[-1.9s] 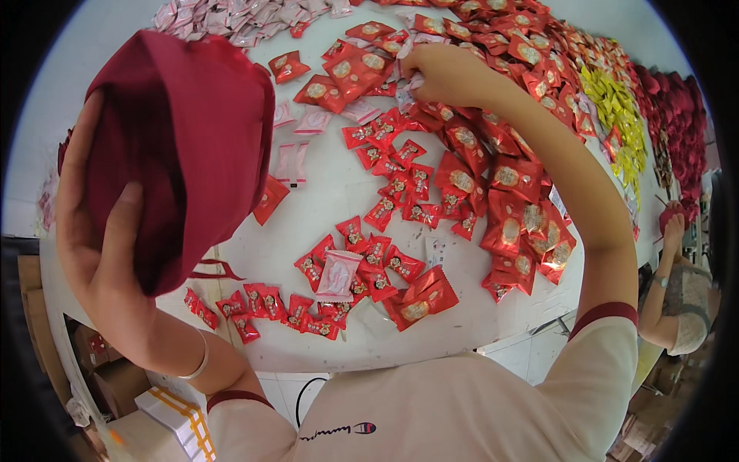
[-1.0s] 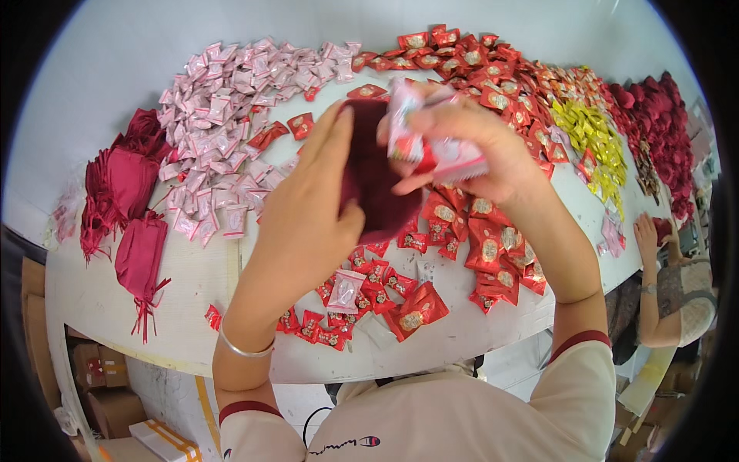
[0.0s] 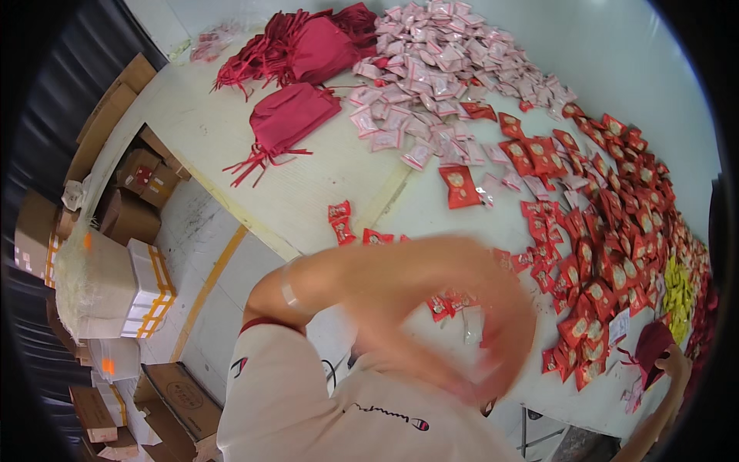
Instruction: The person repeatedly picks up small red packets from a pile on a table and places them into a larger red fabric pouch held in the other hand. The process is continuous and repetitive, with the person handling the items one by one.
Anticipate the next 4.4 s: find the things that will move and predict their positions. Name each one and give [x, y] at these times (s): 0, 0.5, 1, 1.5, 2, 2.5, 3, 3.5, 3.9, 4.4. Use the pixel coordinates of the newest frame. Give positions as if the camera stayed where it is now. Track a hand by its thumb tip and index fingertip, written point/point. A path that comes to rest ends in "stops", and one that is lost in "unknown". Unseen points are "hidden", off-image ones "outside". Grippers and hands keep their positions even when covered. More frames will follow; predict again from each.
dark red fabric drawstring pouch: [652, 349] [661, 372] [667, 396] stops
dark red fabric drawstring pouch: [292, 115] [292, 115] [292, 115] [300, 114] [302, 110] [208, 95] [248, 181] [280, 178] [334, 177] [545, 243]
handful of red and pink candy packets: hidden hidden [590, 128] [579, 125] [561, 121] [533, 116] [555, 159] [573, 210] [584, 254] [636, 329]
left hand: [483, 397]/[492, 382] [288, 219]/[309, 220] [270, 147]/[268, 139] [278, 132]/[274, 133] [288, 130]/[288, 120] [176, 105]/[172, 99] [212, 141]/[222, 119] [241, 133]/[253, 109] [307, 122]/[323, 95] [570, 187]/[573, 174]
right hand: [663, 347]/[671, 336] [596, 171]/[600, 153] [587, 134]/[589, 121] [579, 140]/[590, 132] [519, 96]/[527, 87] [520, 109]/[514, 106] [426, 249]/[429, 225] [396, 225]/[395, 219] [586, 222]/[574, 219] [634, 334]/[636, 323]

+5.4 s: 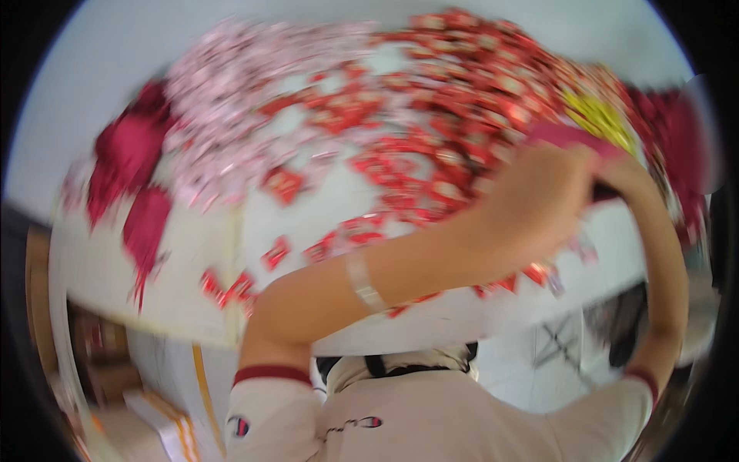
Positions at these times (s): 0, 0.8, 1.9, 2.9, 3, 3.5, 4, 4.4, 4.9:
dark red fabric drawstring pouch: [572, 152] [599, 184] [599, 184] [599, 184] [599, 184] [599, 184] [599, 184] [599, 184] hidden
dark red fabric drawstring pouch: [147, 225] [153, 214] [130, 173] [139, 182] [153, 171] [253, 160] [421, 185] [516, 165] [599, 149]
handful of red and pink candy packets: hidden hidden [346, 68] [476, 57] [499, 59] [585, 180] [614, 168] [519, 168] hidden
left hand: [582, 194]/[584, 188] [146, 236]/[145, 232] [95, 165]/[93, 160] [93, 176]/[94, 168] [104, 169]/[104, 160] [199, 127]/[205, 117] [382, 135]/[378, 132] [509, 119]/[503, 119] [635, 189]/[631, 174]
right hand: [575, 174]/[568, 161] [656, 166]/[656, 153] [341, 63]/[343, 54] [397, 40]/[396, 41] [479, 64]/[483, 66] [579, 185]/[583, 179] [613, 152]/[602, 152] [511, 181]/[505, 152] [611, 205]/[611, 188]

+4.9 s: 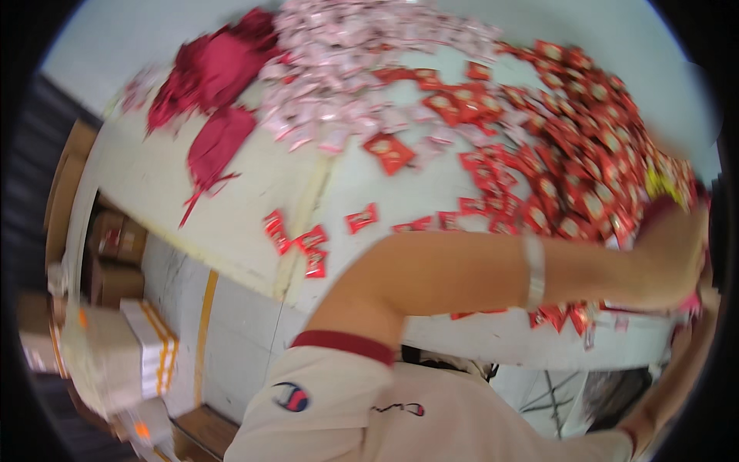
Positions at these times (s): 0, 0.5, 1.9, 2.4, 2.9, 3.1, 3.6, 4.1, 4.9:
dark red fabric drawstring pouch: [661, 222] [657, 306] [681, 326] stops
dark red fabric drawstring pouch: [219, 144] [219, 144] [211, 106] [202, 110] [202, 95] [202, 90] [223, 100] [429, 143] [639, 242]
handful of red and pink candy packets: hidden hidden [485, 56] [530, 66] [490, 161] [354, 221] [608, 231] hidden hidden
left hand: [684, 266]/[684, 253] [303, 112]/[299, 100] [157, 90]/[169, 79] [152, 79]/[163, 66] unknown
right hand: [653, 277]/[657, 261] [662, 311]/[669, 300] [482, 58]/[485, 46] [512, 46]/[514, 40] [466, 168]/[478, 159] [371, 226]/[362, 208] [590, 233]/[591, 221] [632, 242]/[640, 242] [598, 244]/[594, 226]

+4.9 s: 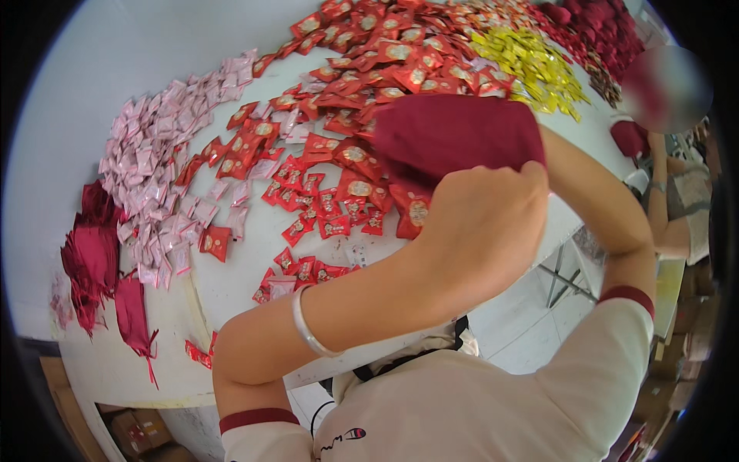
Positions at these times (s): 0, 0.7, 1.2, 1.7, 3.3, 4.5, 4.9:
dark red fabric drawstring pouch: [460, 139] [584, 145] [563, 153] stops
dark red fabric drawstring pouch: [132, 312] [132, 312] [133, 293] [107, 304] [96, 300] [234, 221] [414, 180]
handful of red and pink candy packets: hidden hidden hidden hidden [256, 294] [500, 103] [438, 173]
left hand: [538, 195]/[512, 202] [190, 211]/[190, 202] [136, 309]/[134, 307] [76, 315]/[75, 311] [52, 303]/[47, 293] [166, 203]/[169, 191] [414, 116]/[407, 118]
right hand: [456, 159]/[440, 145] [576, 140]/[574, 136] [591, 166]/[587, 168] [415, 55]/[402, 34] [259, 296]/[235, 288] [499, 110]/[501, 100] [436, 182]/[423, 149]

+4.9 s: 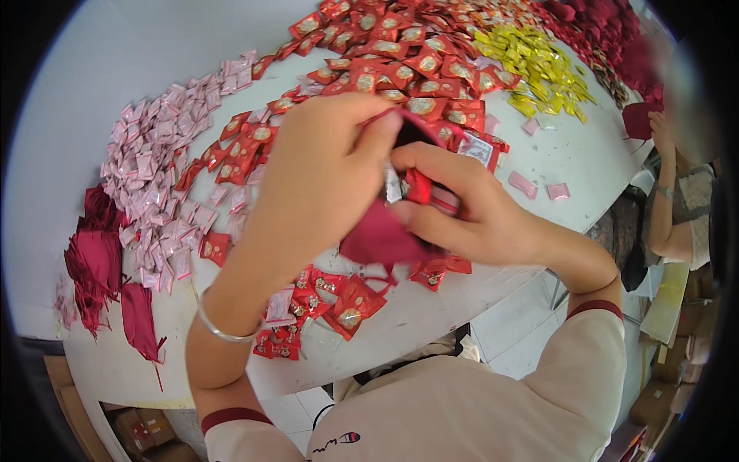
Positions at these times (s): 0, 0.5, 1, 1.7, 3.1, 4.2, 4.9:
dark red fabric drawstring pouch: [393, 196] [517, 98] [568, 135] [616, 99] stops
dark red fabric drawstring pouch: [139, 320] [139, 320] [139, 320] [141, 322] [130, 325] [110, 294] [390, 161]
handful of red and pink candy packets: hidden hidden hidden [311, 46] [197, 250] [522, 124] [482, 151]
left hand: [388, 129]/[383, 130] [565, 174]/[551, 166] [145, 307]/[130, 298] [150, 339]/[147, 344] [114, 334]/[107, 326] [87, 283]/[86, 273] [351, 124]/[340, 127]
right hand: [414, 198]/[400, 163] [547, 130]/[543, 119] [585, 145]/[586, 137] [314, 54]/[308, 48] [201, 252]/[182, 255] [511, 129]/[498, 109] [458, 109]/[448, 111]

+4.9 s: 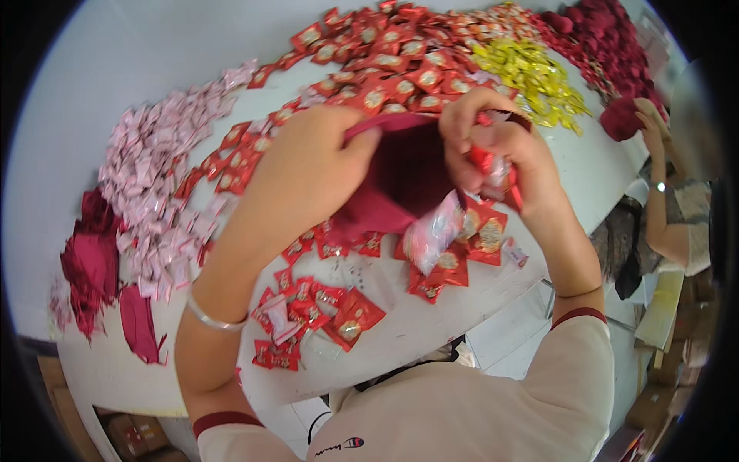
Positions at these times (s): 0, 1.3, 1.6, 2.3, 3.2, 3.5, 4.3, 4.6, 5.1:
dark red fabric drawstring pouch: [404, 173] hidden hidden [486, 308] [568, 155] [550, 122] stops
dark red fabric drawstring pouch: [139, 323] [139, 323] [139, 323] [139, 323] [139, 323] [139, 323] [133, 313] [107, 322] [97, 329]
handful of red and pink candy packets: [494, 167] [426, 362] [375, 341] [469, 324] hidden hidden hidden hidden hidden
pink candy packet: [433, 233] hidden [363, 341] hidden hidden hidden hidden hidden hidden
red candy packet: hidden hidden hidden hidden hidden hidden [303, 57] [293, 59] [282, 90]
right hand: [474, 127]/[463, 128] [426, 360]/[408, 353] [378, 336]/[369, 333] [448, 343]/[444, 324] [607, 134]/[605, 132] [553, 99]/[548, 88] [362, 56]/[362, 52] [280, 65]/[272, 58] [267, 101]/[259, 95]

